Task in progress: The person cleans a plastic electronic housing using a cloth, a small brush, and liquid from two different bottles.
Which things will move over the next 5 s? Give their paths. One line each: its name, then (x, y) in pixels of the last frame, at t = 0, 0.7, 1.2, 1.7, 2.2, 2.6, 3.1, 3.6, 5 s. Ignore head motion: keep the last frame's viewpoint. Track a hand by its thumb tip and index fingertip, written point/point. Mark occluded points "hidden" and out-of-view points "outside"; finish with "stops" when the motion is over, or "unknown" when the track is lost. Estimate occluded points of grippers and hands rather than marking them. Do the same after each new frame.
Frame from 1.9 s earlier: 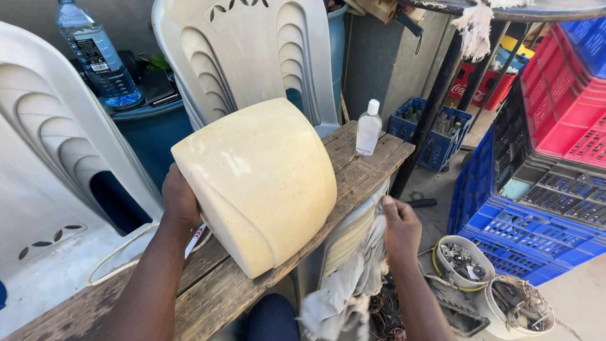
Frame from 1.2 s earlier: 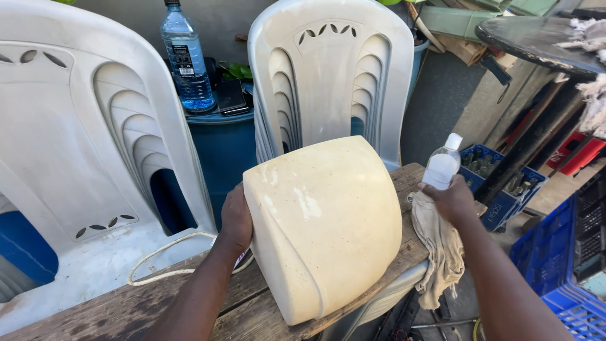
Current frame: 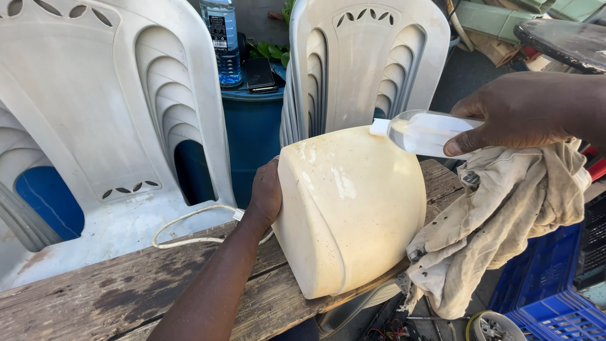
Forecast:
worn beige cloth: (492, 218) (483, 219) (471, 229) (461, 235) (455, 234) (468, 244) (479, 243) (474, 248) (441, 280)
small clear bottle with white cap: (426, 134) (425, 138) (420, 142) (409, 142) (401, 140) (433, 152) (443, 148) (452, 154) (462, 193)
left hand: (280, 158)/(302, 169) (279, 155)/(298, 169) (278, 156)/(297, 170) (279, 156)/(300, 168) (278, 156)/(300, 167) (278, 155)/(300, 167) (281, 158)/(298, 170) (282, 158)/(297, 171) (263, 156)/(282, 170)
right hand: (446, 149)/(447, 134) (444, 156)/(444, 144) (437, 160)/(439, 143) (428, 160)/(432, 146) (420, 160)/(426, 142) (444, 173)/(457, 165) (455, 166)/(464, 150) (468, 176)/(468, 158) (481, 227)/(472, 235)

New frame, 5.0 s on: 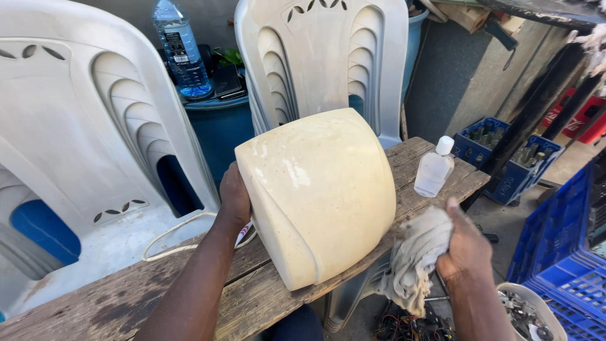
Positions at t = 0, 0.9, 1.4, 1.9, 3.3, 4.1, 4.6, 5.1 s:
cream plastic housing: (317, 194) (307, 195) (303, 195) (318, 188) (308, 198) (312, 184) (305, 182) (303, 181)
worn beige cloth: (417, 256) (345, 245) (347, 239) (332, 221) (396, 177) (305, 274) (381, 269) (397, 213)
left hand: (234, 160)/(255, 171) (237, 155)/(261, 168) (237, 154)/(262, 169) (241, 158)/(256, 171) (235, 158)/(257, 164) (254, 157)/(265, 164) (253, 164)/(264, 172) (251, 164)/(262, 171)
right hand: (449, 197)/(442, 206) (330, 124)/(328, 114) (321, 114)/(320, 103) (317, 244)/(325, 215) (302, 116)/(308, 100) (309, 295)/(310, 272) (388, 246)/(397, 227) (396, 220)/(401, 207)

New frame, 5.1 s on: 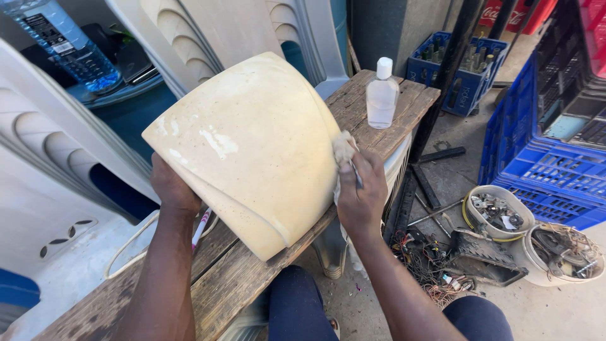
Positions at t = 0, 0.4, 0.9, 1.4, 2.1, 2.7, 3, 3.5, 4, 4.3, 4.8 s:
cream plastic housing: (248, 152) (255, 146) (256, 146) (276, 125) (270, 134) (246, 123) (244, 155) (248, 158) (264, 126) (241, 165) (254, 154)
worn beige cloth: (345, 156) (297, 242) (325, 237) (257, 282) (211, 289) (264, 255) (309, 237) (318, 189) (296, 175) (324, 180) (327, 233)
left hand: (182, 149)/(200, 154) (178, 146)/(196, 151) (173, 148)/(192, 151) (165, 144)/(187, 145) (165, 142)/(178, 159) (172, 153)/(188, 166) (170, 155)/(189, 166) (169, 152)/(192, 160) (167, 152)/(193, 152) (173, 143)/(188, 159) (179, 142)/(192, 156)
right hand: (344, 165)/(348, 149) (288, 249)/(300, 231) (318, 215)/(329, 204) (182, 168)/(183, 150) (164, 187)/(160, 162) (243, 154)/(243, 133) (300, 129)/(304, 114) (270, 65)/(274, 56) (134, 166)/(139, 164) (248, 48)/(251, 48) (340, 167)/(338, 153)

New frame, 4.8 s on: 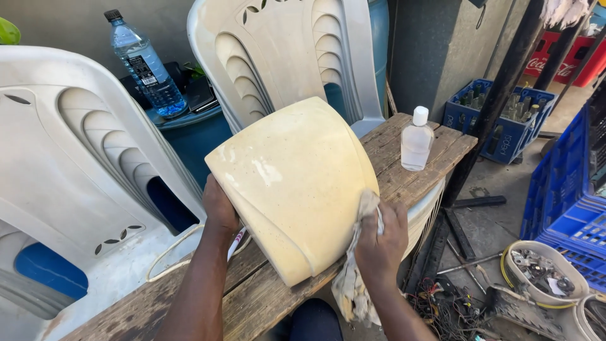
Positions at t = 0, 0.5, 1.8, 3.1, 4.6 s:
cream plastic housing: (294, 186) (276, 210) (291, 183) (306, 174) (288, 185)
worn beige cloth: (356, 270) (375, 197) (360, 274) (281, 310) outside
left hand: (230, 168)/(239, 182) (227, 164)/(237, 176) (235, 166)/(245, 175) (221, 168)/(225, 184) (292, 328)/(288, 324)
right hand: (374, 207)/(373, 194) (246, 136)/(255, 133) (378, 235)/(378, 220) (263, 226)/(254, 217) (353, 265)/(318, 260)

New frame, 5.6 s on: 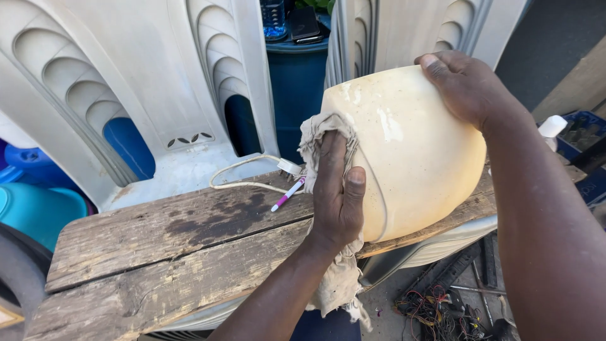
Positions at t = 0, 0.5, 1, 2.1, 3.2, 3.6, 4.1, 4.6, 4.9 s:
cream plastic housing: (405, 156) (402, 156) (394, 148) (401, 149) (399, 148) (394, 139) (396, 145) (395, 152) (407, 147)
worn beige cloth: (331, 223) (343, 235) (347, 252) (344, 240) (362, 274) (369, 221) (356, 239) (354, 278) (383, 276)
left hand: (356, 174)/(337, 131) (362, 204)/(341, 148) (357, 216)/(328, 175) (332, 134)/(316, 107) (342, 202)/(327, 184) (392, 249)/(397, 234) (387, 269)/(385, 259) (358, 266)/(355, 261) (356, 257)/(362, 236)
right hand: (431, 56)/(419, 65) (424, 57)/(427, 65) (421, 57)/(428, 65) (425, 56)/(429, 65) (430, 58)/(438, 63) (432, 56)/(438, 64) (433, 56)/(439, 63) (450, 55)/(460, 50) (443, 223)/(418, 218)

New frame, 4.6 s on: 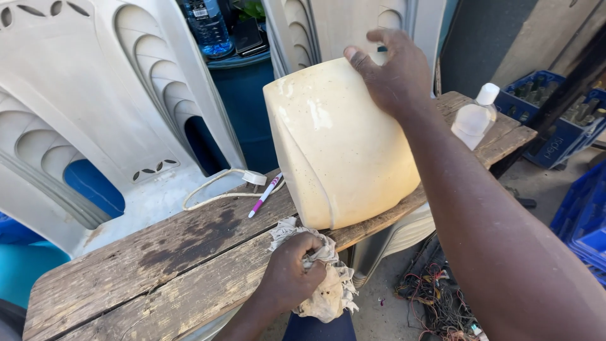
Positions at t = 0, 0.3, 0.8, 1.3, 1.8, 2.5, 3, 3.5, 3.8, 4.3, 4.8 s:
cream plastic housing: (341, 145) (344, 139) (344, 139) (344, 139) (345, 146) (314, 172) (307, 171) (310, 166) (309, 182) (315, 165) (314, 164)
worn beige cloth: (320, 275) (337, 267) (389, 285) (424, 293) (417, 244) (373, 219) (373, 203) (369, 183) (388, 269) (372, 267) (359, 270)
left hand: (323, 262)/(319, 258) (309, 255)/(313, 233) (358, 260)/(360, 245) (340, 58)/(315, 41) (358, 69)/(311, 78) (334, 91)/(319, 104) (336, 94)/(315, 111) (336, 92)/(316, 109) (337, 92)/(312, 109) (332, 94)/(311, 108) (334, 87)/(309, 103)
right hand: (355, 47)/(367, 40) (379, 205)/(364, 204) (449, 273)/(420, 244) (472, 274)/(448, 257) (441, 212)/(442, 205) (371, 215)/(373, 202) (357, 166)/(362, 161) (353, 182)/(363, 181) (390, 99)/(395, 100) (393, 176)/(388, 187) (335, 269)/(355, 260)

